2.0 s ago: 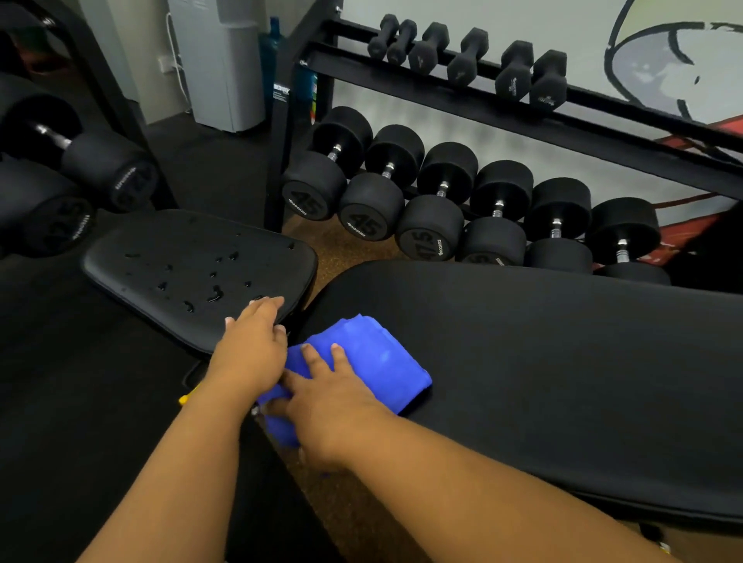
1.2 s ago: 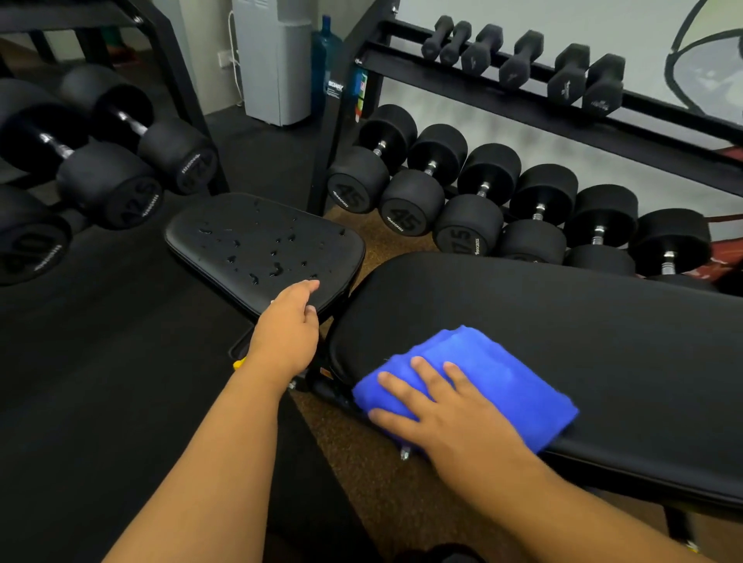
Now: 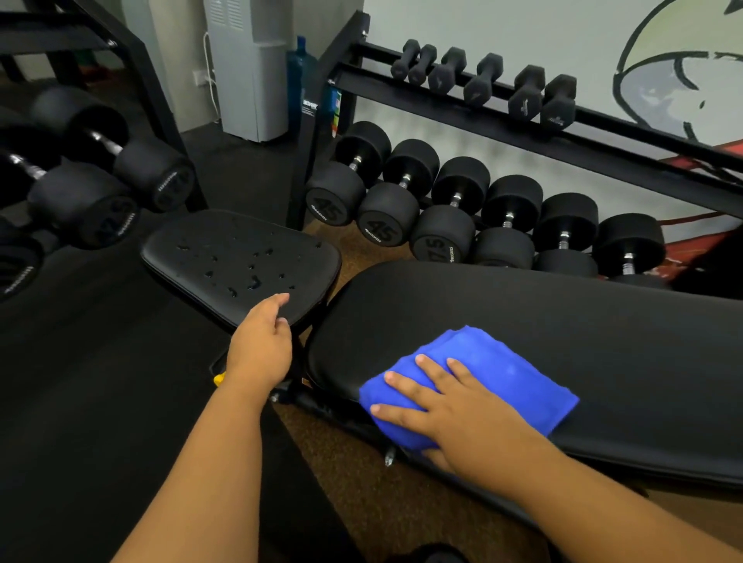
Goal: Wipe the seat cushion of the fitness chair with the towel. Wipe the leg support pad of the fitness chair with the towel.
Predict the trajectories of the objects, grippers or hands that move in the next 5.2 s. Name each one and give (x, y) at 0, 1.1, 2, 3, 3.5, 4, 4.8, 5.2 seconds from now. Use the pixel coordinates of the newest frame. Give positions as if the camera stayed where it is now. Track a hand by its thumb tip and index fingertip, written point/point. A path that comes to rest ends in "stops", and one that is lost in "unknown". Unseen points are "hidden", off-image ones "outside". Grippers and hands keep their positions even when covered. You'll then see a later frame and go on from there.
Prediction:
blue towel: (468, 387) (373, 299) (276, 296) (266, 285) (308, 273) (320, 254) (300, 244) (319, 252)
left hand: (279, 315)/(286, 289) (281, 296)/(288, 272) (198, 286)/(170, 280) (196, 274)/(172, 274) (221, 286)/(180, 275) (220, 295)/(185, 289) (219, 299)/(189, 296) (219, 297)/(199, 297)
right hand: (433, 471)/(385, 408) (349, 276)/(331, 272) (223, 326)/(206, 288) (218, 316)/(210, 290) (262, 277)/(267, 278) (275, 276)/(278, 246) (278, 251)/(284, 225) (279, 270)/(288, 241)

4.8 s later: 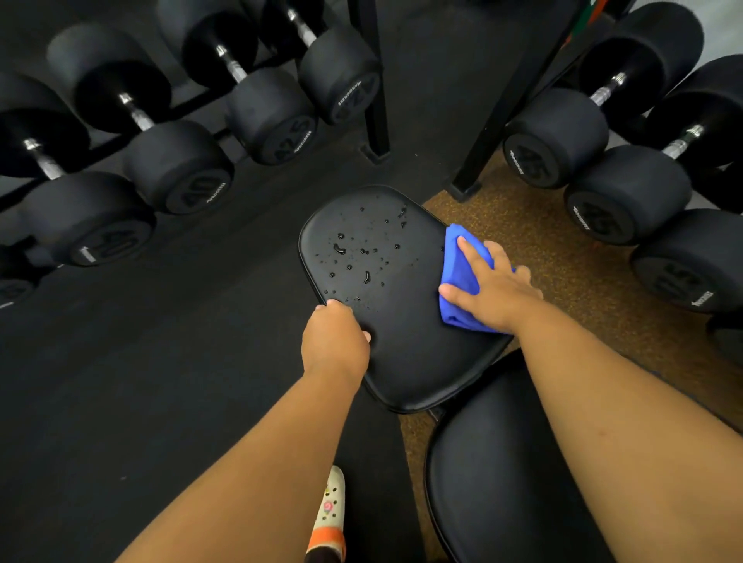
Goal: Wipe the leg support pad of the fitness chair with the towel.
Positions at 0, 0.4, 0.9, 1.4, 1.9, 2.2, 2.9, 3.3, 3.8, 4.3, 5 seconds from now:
blue towel: (474, 281) (494, 307) (496, 299) (462, 333) (412, 325) (412, 291) (372, 297) (351, 254) (369, 284) (346, 229) (386, 209)
left hand: (359, 332)/(332, 311) (359, 332)/(341, 321) (357, 332)/(343, 327) (357, 332)/(346, 331) (320, 317)/(341, 302) (307, 305)/(307, 261) (290, 298)/(290, 257) (294, 273)/(298, 238) (295, 284)/(288, 251) (290, 276)/(282, 250) (346, 311)/(319, 268)
right hand: (442, 286)/(462, 240) (435, 319)/(459, 271) (435, 315)/(461, 260) (413, 368)/(400, 316) (352, 359)/(336, 316) (357, 308)/(354, 267) (318, 335)/(302, 292) (301, 302)/(288, 261) (320, 328)/(303, 291) (288, 257)/(289, 233) (322, 204)/(338, 190)

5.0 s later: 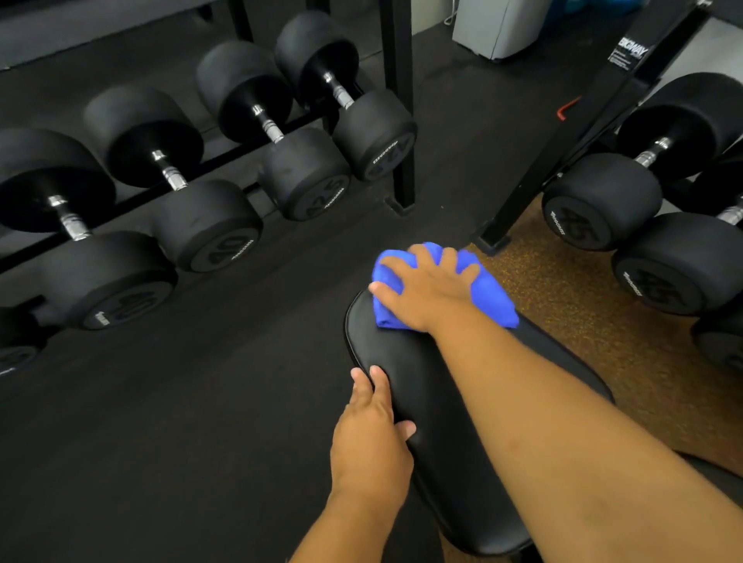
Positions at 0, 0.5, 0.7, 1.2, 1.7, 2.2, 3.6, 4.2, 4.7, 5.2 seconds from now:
blue towel: (443, 287) (440, 287) (428, 294) (497, 335) (518, 350) (551, 434) (588, 447) (530, 346) (576, 380) (440, 284)
left hand: (405, 413)/(371, 357) (400, 410)/(366, 356) (400, 410)/(366, 356) (402, 417)/(370, 359) (405, 410)/(371, 352) (404, 409)/(371, 354) (402, 415)/(366, 361) (396, 406)/(368, 353) (400, 403)/(372, 352) (396, 400)/(369, 350)
right hand: (373, 281)/(387, 262) (372, 282)/(386, 260) (363, 305)/(366, 266) (425, 338)/(440, 292) (446, 336)/(468, 293) (477, 463)/(476, 403) (511, 444)/(541, 379) (493, 313)/(506, 315) (526, 335)/(529, 342) (404, 262)/(428, 267)

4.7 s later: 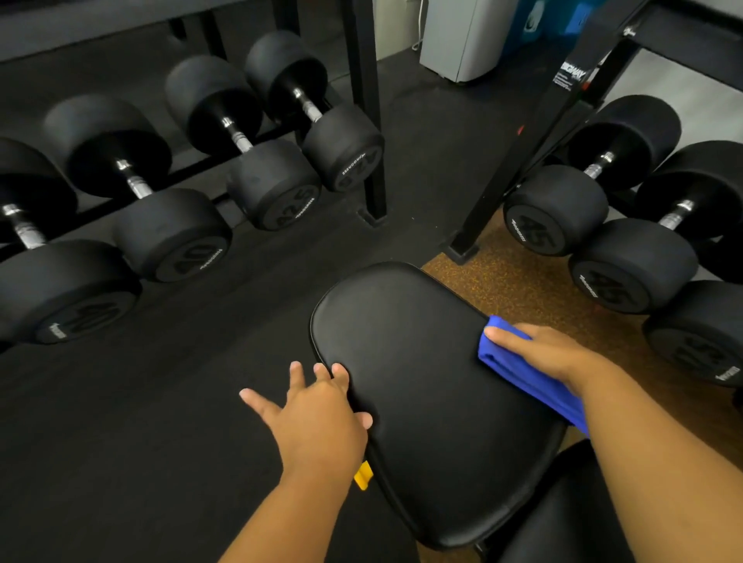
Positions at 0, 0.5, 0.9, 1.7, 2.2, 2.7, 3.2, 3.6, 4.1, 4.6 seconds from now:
blue towel: (532, 371) (404, 285) (380, 291) (344, 307) (361, 349) (398, 411) (407, 430) (369, 360) (415, 443) (438, 494)
left hand: (363, 400)/(337, 351) (360, 397)/(334, 350) (358, 409)/(336, 355) (353, 416)/(342, 363) (255, 435)/(261, 399) (261, 463)/(251, 416) (278, 430)/(270, 381) (288, 438)/(276, 388) (312, 445)/(293, 398) (363, 456)/(340, 406)
right hand: (484, 330)/(489, 339) (368, 264)/(393, 269) (306, 299)/(332, 287) (275, 344)/(313, 320) (332, 414)/(322, 389) (371, 486)/(357, 446) (377, 509)/(340, 458) (327, 406)/(317, 321) (365, 503)/(358, 402) (458, 536)/(386, 501)

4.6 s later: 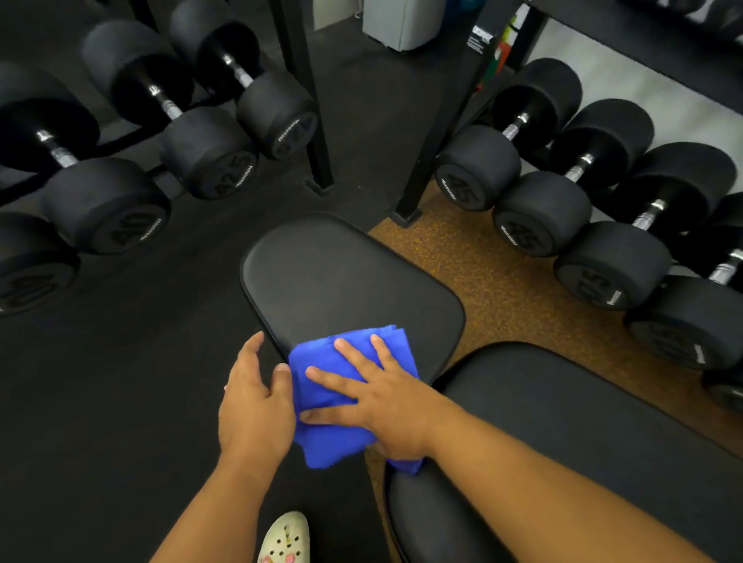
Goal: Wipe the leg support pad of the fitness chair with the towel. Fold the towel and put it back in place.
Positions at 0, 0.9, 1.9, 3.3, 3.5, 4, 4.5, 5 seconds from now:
blue towel: (354, 397) (428, 359) (378, 323) (334, 388) (352, 420) (403, 500) (534, 421) hidden
left hand: (282, 365)/(262, 329) (264, 359)/(244, 326) (255, 346)/(246, 308) (217, 358)/(214, 314) (226, 374)/(224, 328) (328, 426)/(335, 401) (486, 301)/(463, 289) unknown
right hand: (373, 429)/(307, 404) (414, 408)/(383, 332) (324, 340)/(354, 273) (319, 433)/(299, 405) (334, 454)/(315, 432) (387, 484)/(340, 457) (676, 430)/(580, 328) unknown

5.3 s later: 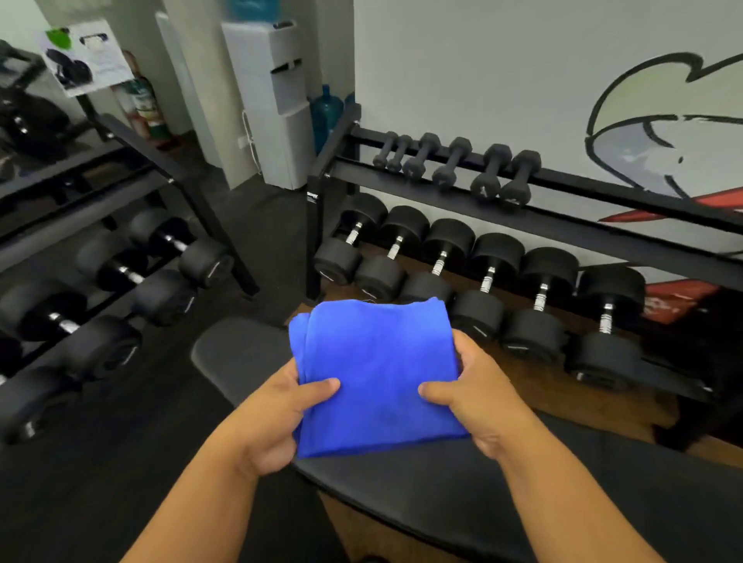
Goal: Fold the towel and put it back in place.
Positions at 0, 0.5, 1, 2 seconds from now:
blue towel: (378, 376) (332, 308) (283, 350) outside
left hand: (347, 382)/(352, 349) (331, 302)/(367, 322) (268, 335)/(304, 338) (320, 549)/(320, 533)
right hand: (417, 391)/(420, 334) (320, 362)/(325, 302) (318, 371)/(356, 345) outside/(387, 559)

